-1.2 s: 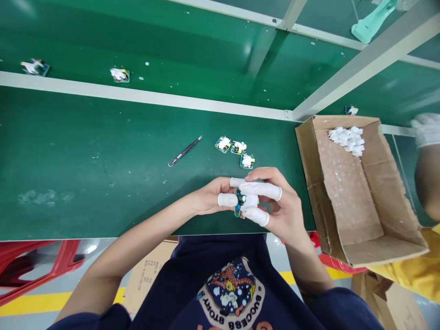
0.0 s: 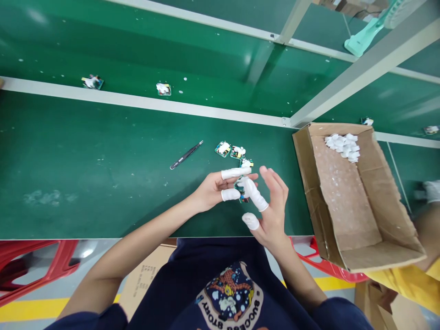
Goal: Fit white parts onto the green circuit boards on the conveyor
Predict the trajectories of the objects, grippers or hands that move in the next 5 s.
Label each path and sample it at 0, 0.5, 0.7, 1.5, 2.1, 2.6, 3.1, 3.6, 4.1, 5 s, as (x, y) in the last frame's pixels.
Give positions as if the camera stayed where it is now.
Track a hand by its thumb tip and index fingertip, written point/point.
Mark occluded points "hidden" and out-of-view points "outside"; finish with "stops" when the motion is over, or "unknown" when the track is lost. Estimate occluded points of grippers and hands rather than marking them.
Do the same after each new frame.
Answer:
green circuit board: (244, 189) (247, 192) (246, 187) (294, 153) (346, 116) stops
green circuit board: (164, 89) (164, 89) (164, 89) (164, 89) (227, 172) (249, 196) (250, 194) (251, 193) (252, 193) (242, 195)
left hand: (243, 197)/(254, 171) (243, 200)/(253, 172) (245, 198)/(252, 163) (233, 184)/(243, 173) (226, 180)/(232, 166) (233, 196)/(242, 187) (231, 195)/(242, 185) (234, 194)/(240, 188) (236, 195)/(241, 188) (239, 198)/(242, 191)
right hand: (245, 218)/(253, 185) (252, 218)/(259, 174) (244, 202)/(254, 169) (240, 98)/(241, 82) (230, 176)/(229, 173) (334, 147)/(335, 137) (337, 147)/(336, 141) (328, 142)/(331, 142) (317, 159)/(317, 163) (248, 197)/(248, 189)

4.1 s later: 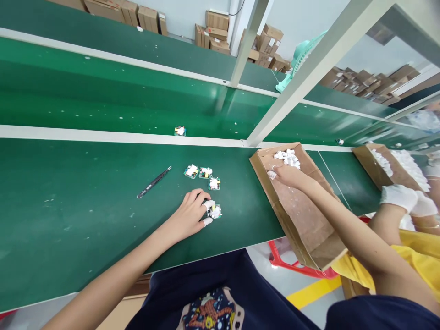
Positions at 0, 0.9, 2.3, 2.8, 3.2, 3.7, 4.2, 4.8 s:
green circuit board: (214, 211) (206, 214) (207, 212) (204, 209) stops
right hand: (272, 173)/(274, 175) (219, 216)/(218, 208) (221, 221)/(219, 209) (218, 219)/(216, 213) (218, 221)/(216, 215) (216, 221)/(215, 213) (216, 218)/(216, 214) (216, 211)/(217, 207)

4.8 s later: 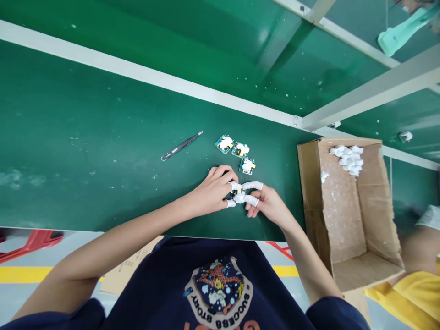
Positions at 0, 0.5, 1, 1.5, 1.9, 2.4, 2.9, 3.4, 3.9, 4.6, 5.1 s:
right hand: (244, 196)/(242, 189) (243, 192)/(243, 188) (239, 199)/(244, 190) (239, 194)/(243, 191) (237, 198)/(243, 193) (237, 200)/(239, 188) (237, 204)/(238, 191) (248, 210)/(245, 191) (240, 218)/(241, 193) (240, 214)/(240, 197) (239, 197)/(242, 186)

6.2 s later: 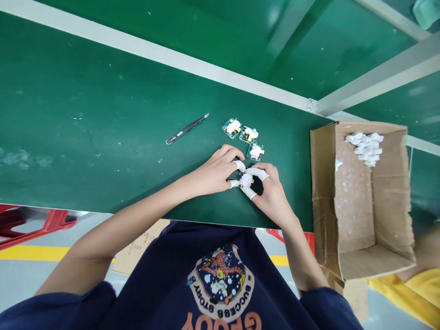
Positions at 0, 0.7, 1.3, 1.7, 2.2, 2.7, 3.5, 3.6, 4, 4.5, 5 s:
left hand: (235, 179)/(243, 173) (237, 182)/(234, 182) (235, 181)/(243, 177) (237, 183)/(241, 177) (239, 184)/(242, 175) (240, 185)/(242, 175) (239, 183)/(240, 175) (239, 183)/(240, 175) (237, 184)/(240, 176) (237, 180)/(237, 183) (237, 181)/(239, 183)
right hand: (246, 185)/(245, 172) (245, 195)/(246, 177) (243, 188)/(247, 178) (247, 190)/(250, 176) (254, 186)/(251, 179) (250, 181)/(250, 179) (250, 179)/(248, 178) (252, 178)/(248, 177) (249, 191)/(248, 174) stops

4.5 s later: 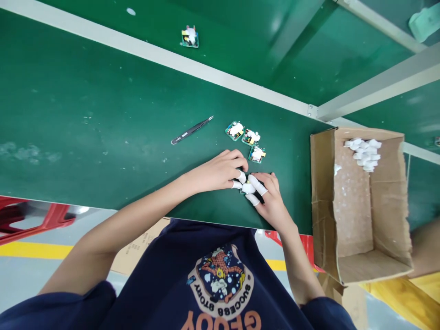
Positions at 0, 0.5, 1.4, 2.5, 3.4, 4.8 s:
green circuit board: (247, 186) (251, 191) (281, 74) (391, 90) stops
green circuit board: (257, 155) (257, 155) (257, 155) (241, 172) (245, 175) (251, 191)
small white part: (248, 188) (252, 194) (282, 72) (401, 89) stops
small white part: (337, 169) (337, 169) hidden (332, 169) (336, 171) (274, 208)
left hand: (238, 180)/(238, 184) (238, 182)/(240, 184) (238, 178)/(233, 173) (238, 180)/(244, 168) (233, 177)/(251, 172) (242, 194)/(244, 188)
right hand: (249, 194)/(248, 176) (249, 194)/(248, 177) (278, 89)/(282, 79) (343, 159)/(349, 162) (336, 176)/(334, 180) (273, 213)/(275, 200)

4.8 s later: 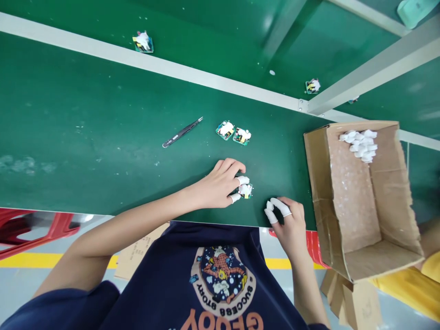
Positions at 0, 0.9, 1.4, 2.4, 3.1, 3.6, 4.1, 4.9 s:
small white part: (269, 205) (244, 190) (246, 189) (244, 192) (242, 194) (239, 194) (241, 192) (245, 192)
right hand: (269, 210)/(270, 197) (249, 192)/(248, 183) (242, 193)/(247, 188) (242, 190)/(245, 186) (241, 202)/(247, 186) (242, 198)/(239, 185) (243, 196)/(242, 186) (249, 202)/(251, 186)

